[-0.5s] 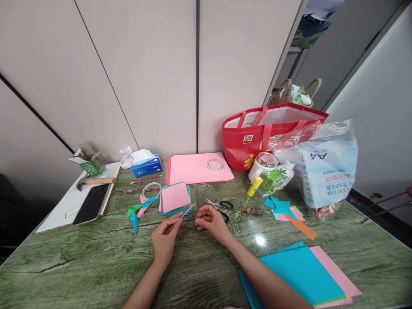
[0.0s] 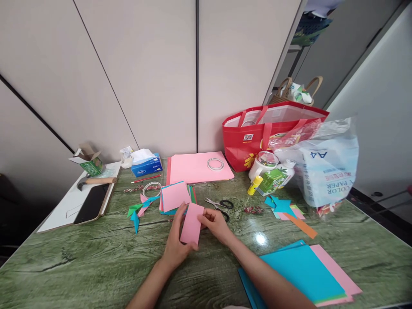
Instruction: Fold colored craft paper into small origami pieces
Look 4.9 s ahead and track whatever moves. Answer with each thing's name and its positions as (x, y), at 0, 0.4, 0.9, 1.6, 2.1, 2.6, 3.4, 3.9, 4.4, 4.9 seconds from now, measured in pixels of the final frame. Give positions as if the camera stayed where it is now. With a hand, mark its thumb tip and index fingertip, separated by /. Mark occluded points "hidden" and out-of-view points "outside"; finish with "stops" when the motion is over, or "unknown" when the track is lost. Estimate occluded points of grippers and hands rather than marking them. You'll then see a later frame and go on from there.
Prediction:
black-handled scissors: (220, 207) (220, 207) (215, 207) (205, 210) (199, 231) (199, 231) (199, 230) (199, 231) (215, 205) (218, 206)
left hand: (194, 241)/(186, 208) (189, 223)/(192, 225) (184, 219)/(186, 218) (183, 218)/(185, 215) stops
right hand: (198, 217)/(199, 221) (199, 217)/(198, 220) (225, 212)/(219, 205) (209, 211)/(203, 199) (190, 237)/(187, 223) (190, 236)/(187, 224) (190, 235)/(185, 223) (190, 233)/(185, 222) (220, 211)/(214, 200) (193, 225)/(194, 218)

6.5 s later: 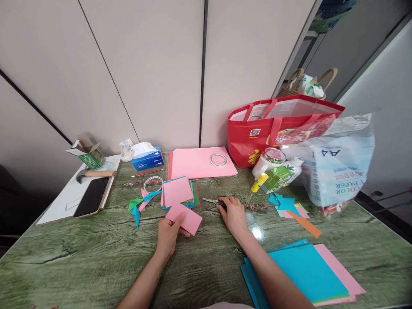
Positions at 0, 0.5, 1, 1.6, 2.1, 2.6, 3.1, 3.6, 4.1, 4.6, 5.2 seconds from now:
small pink origami paper: (184, 219) (186, 220) (193, 225) (196, 225) (193, 222) (191, 221) (195, 219) (195, 220) (199, 214) (198, 210) (198, 205)
left hand: (187, 215)/(187, 222) (188, 216)/(188, 224) (195, 221)/(195, 228) (188, 215)/(190, 220) (188, 216)/(189, 212) (195, 224)/(183, 199) (185, 218)/(181, 200) (190, 219)/(189, 211) (188, 216)/(188, 204) (195, 228)/(199, 214) (196, 227)/(197, 215)
right hand: (220, 205)/(219, 201) (215, 206)/(208, 203) (199, 222)/(197, 221) (201, 219)/(198, 222) (199, 223)/(196, 222) (196, 234)/(193, 222) (205, 212)/(203, 213) (204, 214)/(203, 209) (209, 208)/(213, 203) (209, 209)/(206, 206) (202, 224)/(200, 219)

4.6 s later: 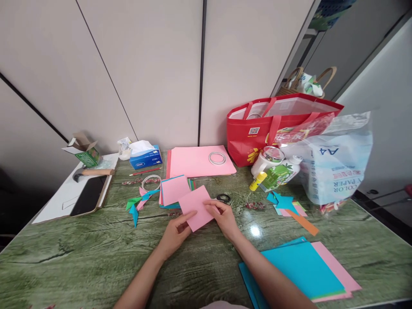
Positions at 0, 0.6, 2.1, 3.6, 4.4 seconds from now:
left hand: (193, 227)/(198, 213) (194, 225)/(195, 214) (194, 217)/(169, 197) (193, 218)/(190, 212) (189, 217)/(185, 208)
right hand: (207, 207)/(204, 205) (201, 223)/(199, 217) (199, 218)/(204, 215) (196, 221)/(201, 209) (197, 220)/(209, 195)

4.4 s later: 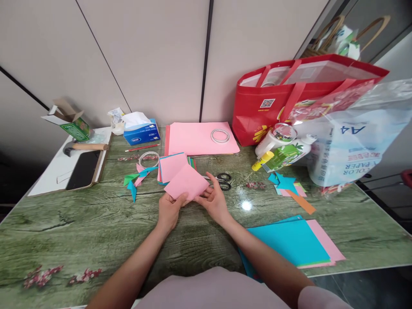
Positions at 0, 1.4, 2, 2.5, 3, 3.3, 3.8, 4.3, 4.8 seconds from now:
small pink origami paper: (187, 185) (191, 186) (196, 181) (192, 186) (190, 184) (192, 186) (195, 183) stops
left hand: (187, 195)/(183, 186) (194, 201)/(190, 192) (189, 194)/(185, 182) (183, 191)/(176, 176) (181, 191)/(182, 183) (184, 194)/(184, 185) (191, 199)/(190, 187) (191, 199)/(190, 187) (188, 195)/(190, 187)
right hand: (195, 198)/(208, 174) (197, 197)/(205, 178) (201, 192)/(208, 176) (196, 197)/(197, 191) (198, 197)/(190, 195) (192, 206)/(190, 197) (196, 195)/(198, 196) (197, 195)/(201, 191) (198, 195)/(199, 194)

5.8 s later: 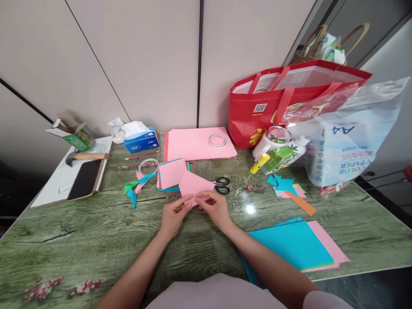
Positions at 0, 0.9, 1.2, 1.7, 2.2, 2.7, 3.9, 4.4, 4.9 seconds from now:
small pink origami paper: (194, 187) (194, 188) (192, 187) (190, 186) (191, 187) (193, 189) (190, 198) (192, 194) (194, 193)
left hand: (192, 205)/(192, 196) (192, 207)/(191, 196) (190, 204)/(189, 194) (189, 203)/(186, 191) (186, 203)/(188, 192) (184, 201)/(186, 194) (183, 199)/(182, 187) (188, 202)/(187, 188) (192, 205)/(190, 189)
right hand: (197, 199)/(196, 198) (194, 203)/(196, 198) (198, 202)/(197, 195) (197, 202)/(195, 197) (197, 202)/(195, 197) (204, 195)/(202, 190) (193, 213)/(190, 208) (193, 203)/(196, 201) (195, 201)/(199, 198)

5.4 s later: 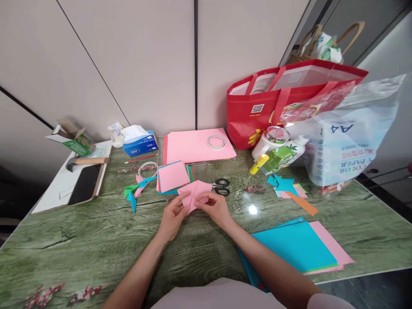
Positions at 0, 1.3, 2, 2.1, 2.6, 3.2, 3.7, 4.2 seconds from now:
left hand: (191, 208)/(190, 193) (196, 212)/(192, 194) (196, 210)/(192, 196) stops

